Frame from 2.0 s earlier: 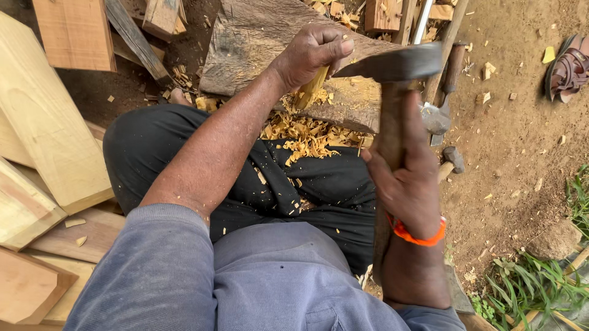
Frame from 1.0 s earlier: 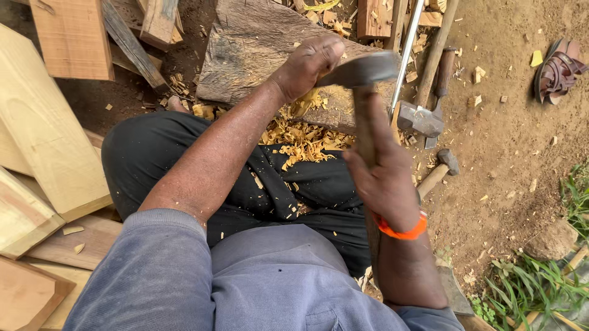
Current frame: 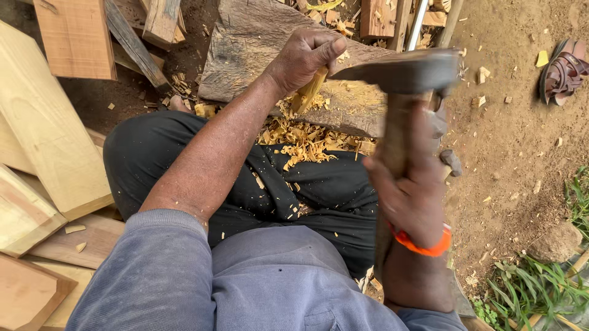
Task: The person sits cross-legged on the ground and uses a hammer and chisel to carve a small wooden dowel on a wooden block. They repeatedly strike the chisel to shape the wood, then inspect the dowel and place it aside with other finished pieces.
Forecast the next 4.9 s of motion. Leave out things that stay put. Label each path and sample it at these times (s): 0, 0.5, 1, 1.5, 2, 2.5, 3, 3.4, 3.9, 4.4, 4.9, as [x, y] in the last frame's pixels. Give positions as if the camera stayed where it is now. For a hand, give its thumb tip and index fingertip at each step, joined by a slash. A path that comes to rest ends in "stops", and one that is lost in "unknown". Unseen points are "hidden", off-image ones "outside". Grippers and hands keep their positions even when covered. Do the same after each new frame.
adze with steel head and long wooden handle: [398, 124] [357, 118] [339, 124] [363, 119] [367, 121] [370, 124] [377, 121] [363, 126] [366, 124] [369, 124] [333, 126]
left hand: [341, 48]/[324, 72] [343, 46]/[324, 70] [338, 43]/[318, 63] [342, 52]/[323, 72] [342, 54]/[322, 74] [342, 56]/[322, 75] [336, 47]/[319, 67] [332, 38]/[319, 59] [327, 33]/[320, 54] stops
right hand: [364, 155]/[413, 93] [349, 157]/[376, 98] [340, 160]/[353, 103] [352, 156]/[388, 95] [351, 157]/[384, 95] [352, 165]/[381, 106] [349, 157]/[384, 104] [341, 161]/[368, 107] [341, 155]/[368, 99] [342, 159]/[368, 105] [334, 162]/[347, 107]

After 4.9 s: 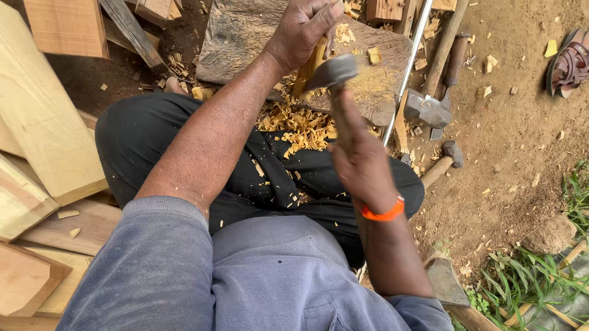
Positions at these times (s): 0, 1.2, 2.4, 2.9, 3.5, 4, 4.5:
adze with steel head and long wooden handle: [343, 112] [357, 121] [396, 146] [396, 146] [396, 146] [398, 112] [414, 91]
small yellow wooden dowel: [310, 69] [310, 70] [357, 56] [352, 56] [373, 56] outside outside
left hand: [340, 11]/[330, 35] [333, 2]/[323, 29] outside outside [356, 46]/[315, 21] outside [347, 31]/[345, 11]

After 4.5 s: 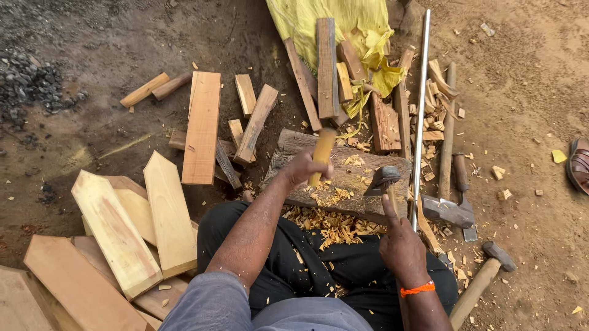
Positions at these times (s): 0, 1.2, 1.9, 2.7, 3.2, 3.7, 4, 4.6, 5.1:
small yellow wooden dowel: [321, 157] [329, 183] [329, 183] [329, 183] [329, 183] [329, 183] [329, 183] [329, 183] [323, 184]
left hand: [331, 173]/[331, 164] [319, 239]/[305, 229] [319, 233]/[299, 222] [332, 242]/[305, 227] [336, 244]/[342, 225] [327, 235]/[317, 220] [329, 238]/[307, 228] [317, 236]/[301, 220] [351, 199]/[340, 172]

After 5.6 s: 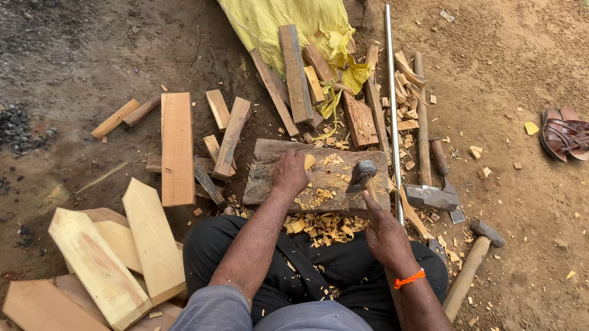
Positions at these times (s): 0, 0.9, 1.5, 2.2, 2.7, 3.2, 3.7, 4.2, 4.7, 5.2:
adze with steel head and long wooden handle: [371, 191] [355, 201] [345, 206] [324, 197] [327, 195] [333, 197] [329, 200] [313, 203] [316, 200] [320, 206]
small yellow wooden dowel: [302, 165] [291, 184] [287, 191] [287, 197] [286, 197] [286, 198] [288, 201] [285, 201] [286, 201] [288, 196]
left hand: [308, 177]/[300, 157] [289, 161]/[302, 161] [300, 171]/[299, 175] [305, 177]/[304, 182] [303, 175]/[302, 180] [304, 177]/[302, 183] [307, 177]/[305, 182] [304, 176]/[303, 181] stops
right hand: [372, 229]/[366, 190] [360, 237]/[351, 199] [351, 240]/[347, 196] [327, 233]/[329, 186] [328, 231]/[329, 186] [323, 227]/[328, 182] [325, 229]/[332, 184] [325, 232]/[320, 188] [319, 232]/[317, 185] [324, 238]/[318, 195]

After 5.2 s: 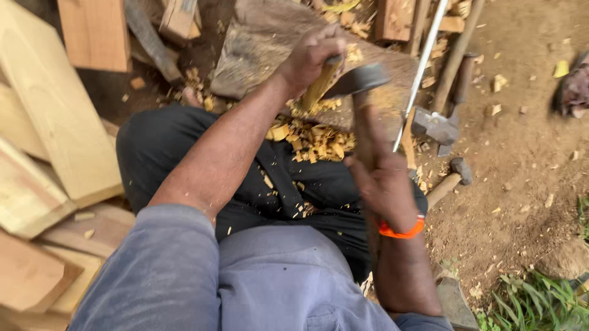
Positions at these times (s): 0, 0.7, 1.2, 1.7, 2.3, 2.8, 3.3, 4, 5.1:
adze with steel head and long wooden handle: [364, 118] [385, 118] [352, 116] [345, 121] [381, 110] [384, 108] [408, 116] [362, 113] [367, 114]
small yellow wooden dowel: [320, 85] [313, 89] [310, 88] [311, 85] [310, 91] [311, 88] [312, 87] [308, 93] [307, 80]
left hand: [336, 48]/[335, 55] [338, 53]/[329, 57] [335, 52]/[327, 54] [334, 43]/[326, 54] [337, 48]/[326, 61] [337, 49]/[325, 62] [335, 49]/[326, 63] [335, 46]/[328, 58] [330, 38]/[322, 49]
right hand: [349, 159]/[372, 103] [360, 157]/[395, 101] [349, 157]/[369, 100] [341, 161]/[357, 107] [367, 151]/[411, 90] [364, 153]/[405, 93] [365, 154]/[406, 96] [348, 154]/[376, 93] [347, 155]/[373, 102]

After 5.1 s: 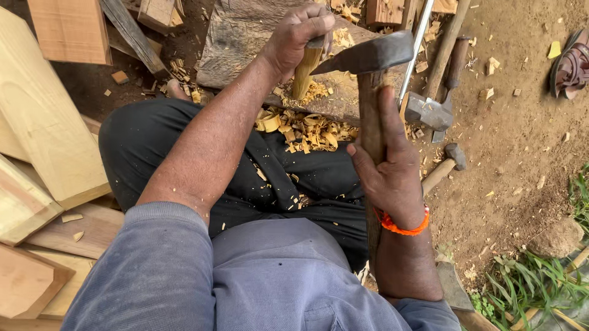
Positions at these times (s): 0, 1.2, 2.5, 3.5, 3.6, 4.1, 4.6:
adze with steel head and long wooden handle: [370, 106] [347, 113] [337, 117] [352, 116] [347, 114] [329, 116] [363, 120]
left hand: [332, 26]/[324, 38] [331, 26]/[322, 33] [325, 9]/[326, 35] outside/[325, 32] outside/[325, 31] outside/[319, 28] outside/[319, 27]
right hand: [348, 148]/[377, 94] [334, 154]/[349, 101] [333, 157]/[350, 105] [336, 153]/[352, 101] [340, 155]/[355, 102] [327, 152]/[342, 94] [344, 156]/[366, 101]

